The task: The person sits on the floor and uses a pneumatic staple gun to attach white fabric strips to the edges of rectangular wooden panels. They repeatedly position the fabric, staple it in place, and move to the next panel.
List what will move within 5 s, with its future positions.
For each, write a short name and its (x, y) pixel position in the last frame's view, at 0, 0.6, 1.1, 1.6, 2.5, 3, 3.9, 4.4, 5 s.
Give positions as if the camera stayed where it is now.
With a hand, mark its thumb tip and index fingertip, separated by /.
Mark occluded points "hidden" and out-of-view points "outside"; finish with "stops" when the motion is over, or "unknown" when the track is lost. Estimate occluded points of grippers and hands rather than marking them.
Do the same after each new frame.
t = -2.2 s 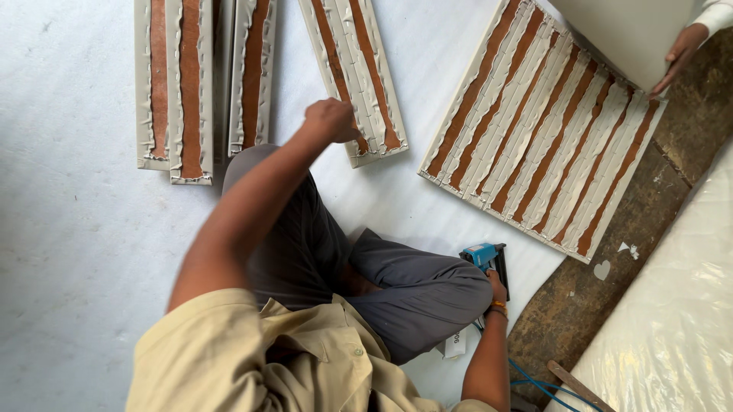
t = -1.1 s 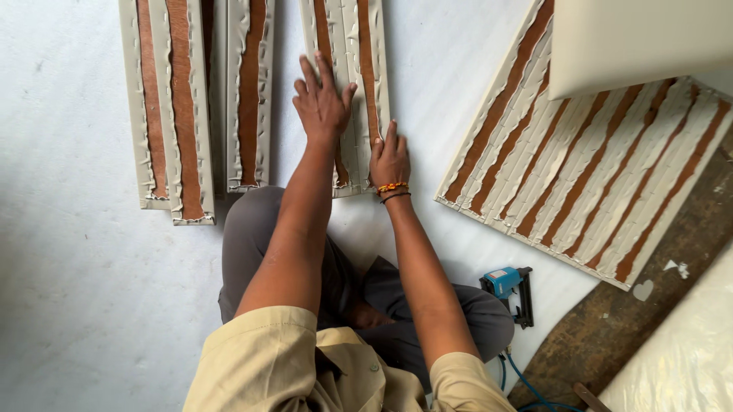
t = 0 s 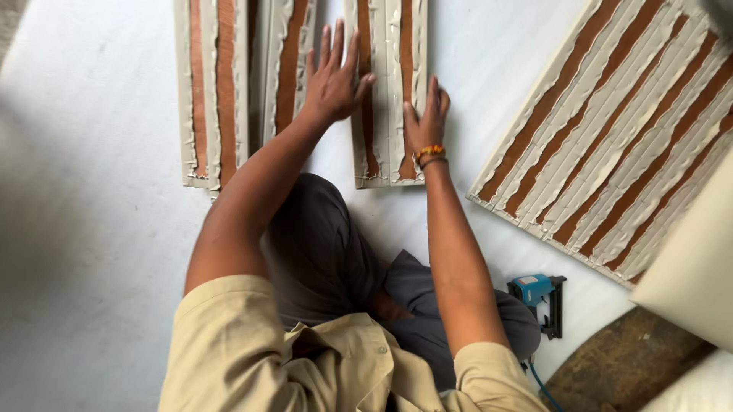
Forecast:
panel of joined upholstered slats: (387, 80) (385, 65) (381, 59) (378, 57) (374, 64) stops
fabric-edged wooden slat: (227, 86) (227, 86) (227, 86) (228, 62) (283, 79) (281, 65) (282, 67) (283, 71) (220, 84)
left hand: (371, 78)/(352, 32) (307, 111)/(289, 54) (307, 100)/(285, 57) (271, 99)/(208, 66) (327, 126)/(281, 87) (287, 90)/(284, 102) (315, 66)/(286, 61) (300, 50)/(284, 56) (265, 60)/(200, 19)
right hand: (404, 99)/(435, 68) (392, 123)/(423, 97) (394, 133)/(415, 118) (402, 141)/(415, 128) (408, 158)/(421, 147) stops

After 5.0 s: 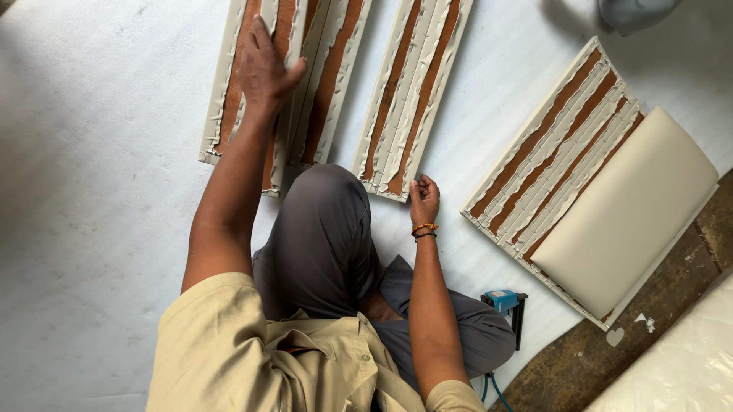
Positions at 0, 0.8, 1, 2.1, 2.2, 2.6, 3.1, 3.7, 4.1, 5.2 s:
fabric-edged wooden slat: (333, 69) (333, 69) (333, 69) (334, 59) (335, 61) (346, 52) (458, 94) (476, 127) (465, 111) (454, 114)
fabric-edged wooden slat: (281, 69) (256, 48) (213, 43) (192, 35) (199, 27) (231, 54) stops
fabric-edged wooden slat: (229, 69) (229, 69) (229, 69) (229, 69) (229, 69) (265, 19) (276, 59) stops
left hand: (302, 60)/(252, 9) (280, 83)/(242, 43) (243, 66)/(200, 29) (231, 63)/(196, 38) (230, 72)/(195, 45) (276, 116)/(251, 86) (307, 116)/(297, 83) (401, 143)/(404, 114) (445, 107)/(447, 65) (449, 111)/(448, 69)
right hand: (411, 176)/(421, 170) (385, 145)/(394, 128) (359, 138)/(365, 120) (313, 118)/(335, 101) (314, 117)/(329, 106) (330, 91)/(356, 94) (438, 136)/(460, 119) (433, 180)/(445, 179) (427, 164)/(442, 164) (425, 156)/(447, 155)

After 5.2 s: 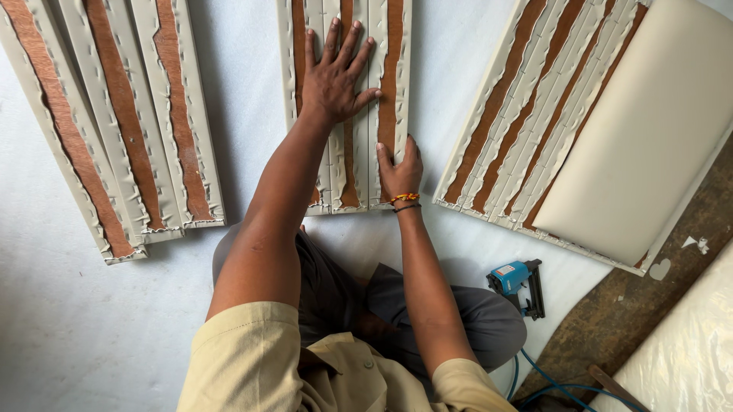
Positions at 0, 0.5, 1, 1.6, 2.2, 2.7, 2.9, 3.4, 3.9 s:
panel of joined upholstered slats: (330, 97) (330, 117) (329, 115) (327, 112) (327, 112) (327, 112) (327, 112) (327, 112) (328, 98)
fabric-edged wooden slat: (392, 92) (390, 112) (389, 111) (392, 95) (425, 98) (484, 129) (529, 166) (425, 97) (397, 86)
right hand: (379, 146)/(406, 134) (383, 146)/(409, 134) (381, 148)/(407, 134) (383, 145)/(409, 134) (431, 151)/(438, 153) (522, 220)/(549, 208) (640, 282)/(684, 261) (422, 175)/(450, 150) (390, 141)/(418, 126)

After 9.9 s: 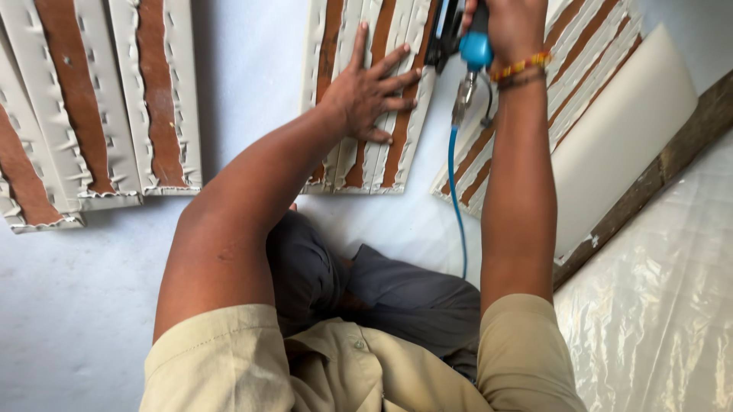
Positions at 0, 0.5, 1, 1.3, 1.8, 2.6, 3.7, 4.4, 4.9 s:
blue pneumatic staple gun: (464, 25) (459, 13) (454, 2) (447, 5) (459, 31) (441, 29) (427, 94) (404, 171) (446, 171)
panel of joined upholstered slats: (355, 57) (347, 24) (329, 42) (327, 42) (329, 54) (328, 51) (315, 94) (305, 122) (315, 136)
fabric-edged wooden slat: (419, 57) (410, 20) (385, 51) (383, 51) (385, 65) (376, 79) (359, 148) (369, 129) (373, 148)
left hand: (392, 142)/(414, 100) (391, 143)/(414, 103) (390, 144)/(414, 103) (391, 143)/(415, 103) (392, 142)/(416, 102) (390, 142)/(410, 103) (372, 158)/(394, 116) (361, 157)/(396, 99) (354, 155)/(394, 97)

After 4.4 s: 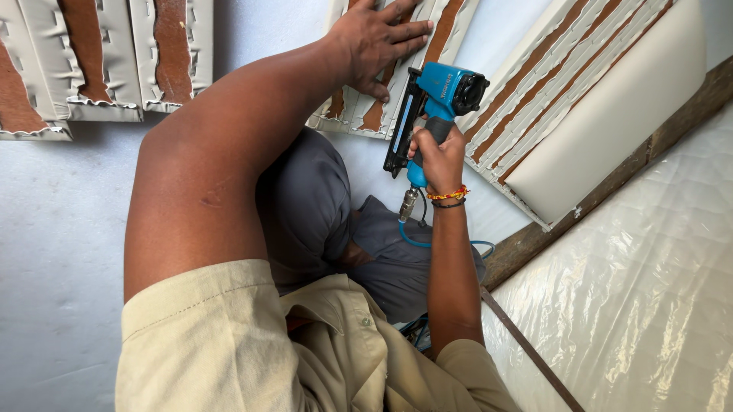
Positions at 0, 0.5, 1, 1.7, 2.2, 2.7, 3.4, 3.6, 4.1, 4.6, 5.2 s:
blue pneumatic staple gun: (433, 112) (477, 115) (510, 219) (474, 233) stops
panel of joined upholstered slats: (364, 23) (376, 34) outside stops
fabric-edged wooden slat: (443, 34) (454, 51) (526, 106) stops
fabric-edged wooden slat: (85, 34) (85, 34) (85, 34) outside outside outside outside outside outside outside (543, 24)
left hand: (379, 99)/(426, 34) (373, 94)/(424, 31) (333, 24)/(318, 1) outside outside outside outside outside outside outside (454, 140)/(449, 115)
right hand: (418, 129)/(420, 118) (461, 129)/(470, 123) (491, 236)/(508, 227) (455, 236)/(457, 229) (465, 239)/(469, 228) (460, 233)/(464, 225) (457, 236)/(462, 232) (457, 236)/(462, 233) (464, 230)/(469, 230) (514, 209)/(518, 202) (430, 168)/(448, 144)

